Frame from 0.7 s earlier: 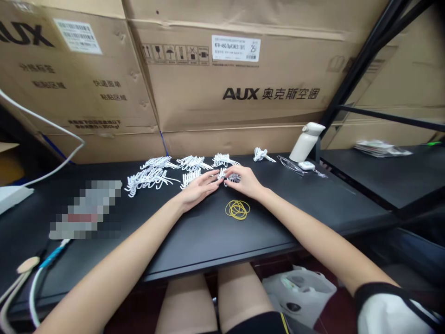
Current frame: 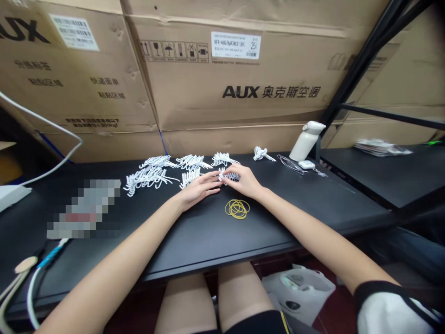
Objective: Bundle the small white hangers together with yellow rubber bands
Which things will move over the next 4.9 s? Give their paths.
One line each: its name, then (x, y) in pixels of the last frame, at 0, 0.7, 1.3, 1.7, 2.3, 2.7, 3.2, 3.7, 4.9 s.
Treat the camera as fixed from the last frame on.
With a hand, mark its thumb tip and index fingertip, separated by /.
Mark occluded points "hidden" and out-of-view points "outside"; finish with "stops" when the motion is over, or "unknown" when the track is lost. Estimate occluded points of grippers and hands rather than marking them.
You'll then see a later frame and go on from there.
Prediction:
bunch of small white hangers: (262, 153) (262, 153) (262, 153) (262, 153) (262, 153) (261, 153) (259, 155) (259, 147) (208, 182)
left hand: (219, 183)/(222, 173) (222, 187)/(223, 176) (210, 176)/(212, 173) (212, 181)/(205, 169) (205, 180)/(202, 171) (207, 177)/(207, 168) (207, 178)/(208, 168) (211, 177)/(210, 168) (223, 195)/(219, 182)
right hand: (224, 178)/(223, 178) (221, 183)/(219, 179) (224, 179)/(222, 179) (226, 177)/(223, 177) (217, 189)/(216, 172) (262, 152)/(262, 149) (264, 162)/(265, 160) (263, 154)/(263, 157) (219, 186)/(218, 183)

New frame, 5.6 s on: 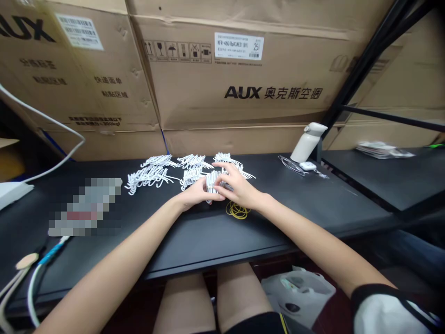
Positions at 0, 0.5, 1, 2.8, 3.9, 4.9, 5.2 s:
bunch of small white hangers: (213, 184) (216, 185) (220, 187) (225, 186) (224, 186) (218, 181) (216, 176)
left hand: (226, 200)/(219, 189) (225, 197)/(217, 193) (226, 198)/(226, 198) (224, 199)/(230, 185) (221, 196)/(227, 176) (218, 189)/(221, 178) (215, 185)/(212, 184)

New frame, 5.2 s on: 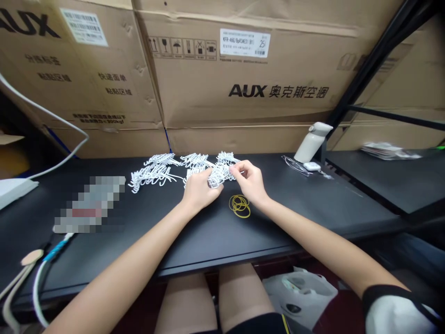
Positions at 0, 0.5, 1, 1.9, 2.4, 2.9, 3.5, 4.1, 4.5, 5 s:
bunch of small white hangers: (220, 175) (221, 176) (221, 175) (213, 176) (209, 179) (211, 181) (214, 184) (214, 184) (209, 180) (200, 171)
left hand: (219, 184)/(215, 183) (222, 188)/(217, 189) (222, 187)/(220, 189) (218, 183)/(219, 183) (215, 181)/(219, 179) (220, 181)/(223, 182) (224, 176)/(231, 181) (226, 179)/(231, 180) (226, 179)/(225, 178) (210, 169)/(211, 169)
right hand: (231, 167)/(235, 176) (233, 164)/(238, 173) (231, 164)/(238, 172) (229, 167)/(235, 174) (227, 170)/(232, 175) (223, 176)/(223, 175) (226, 176)/(225, 175) (228, 175)/(227, 174) (230, 173)/(230, 168) (241, 162)/(247, 162)

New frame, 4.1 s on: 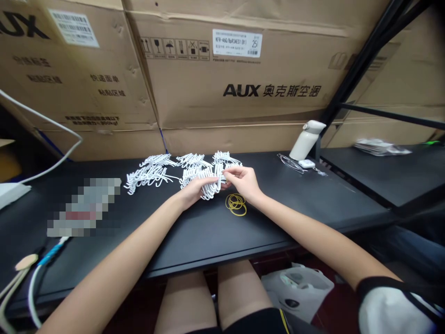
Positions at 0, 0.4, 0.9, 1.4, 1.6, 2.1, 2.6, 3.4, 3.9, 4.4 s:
bunch of small white hangers: (210, 184) (205, 180) (196, 172) stops
left hand: (222, 179)/(227, 179) (221, 179)/(221, 177) (206, 169)/(207, 169) (208, 171)/(210, 171) stops
right hand: (224, 175)/(222, 174) (226, 172)/(226, 167) (236, 161)/(242, 161) (233, 162)/(239, 162) (231, 163)/(236, 163) (229, 166)/(233, 165) (228, 166)/(231, 166) (229, 165)/(230, 166) (228, 166)/(229, 167) (228, 181)/(228, 178)

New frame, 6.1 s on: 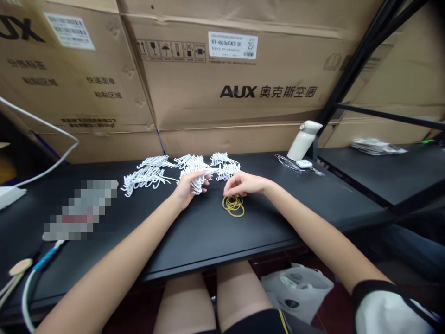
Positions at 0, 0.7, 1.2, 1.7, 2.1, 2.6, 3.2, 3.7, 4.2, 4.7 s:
right hand: (227, 196)/(225, 197) (228, 200)/(226, 198) (228, 198)/(229, 198) (232, 196)/(232, 196) (237, 199)/(232, 194) (235, 198)/(235, 197) (234, 195)/(235, 195) (233, 199)/(232, 198) stops

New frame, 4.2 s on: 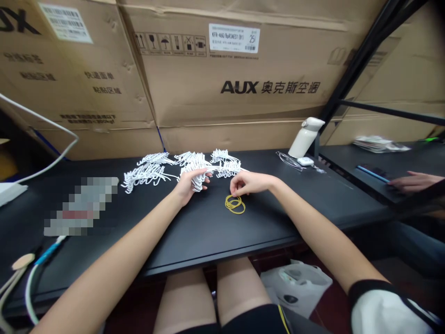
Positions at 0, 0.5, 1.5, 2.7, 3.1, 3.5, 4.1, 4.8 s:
right hand: (232, 198)/(235, 197) (234, 197)/(233, 194) (234, 195)/(230, 192) (232, 202)/(230, 203) (230, 202)/(232, 204) (231, 204)/(230, 205) (229, 198)/(227, 194) (234, 197)/(229, 194)

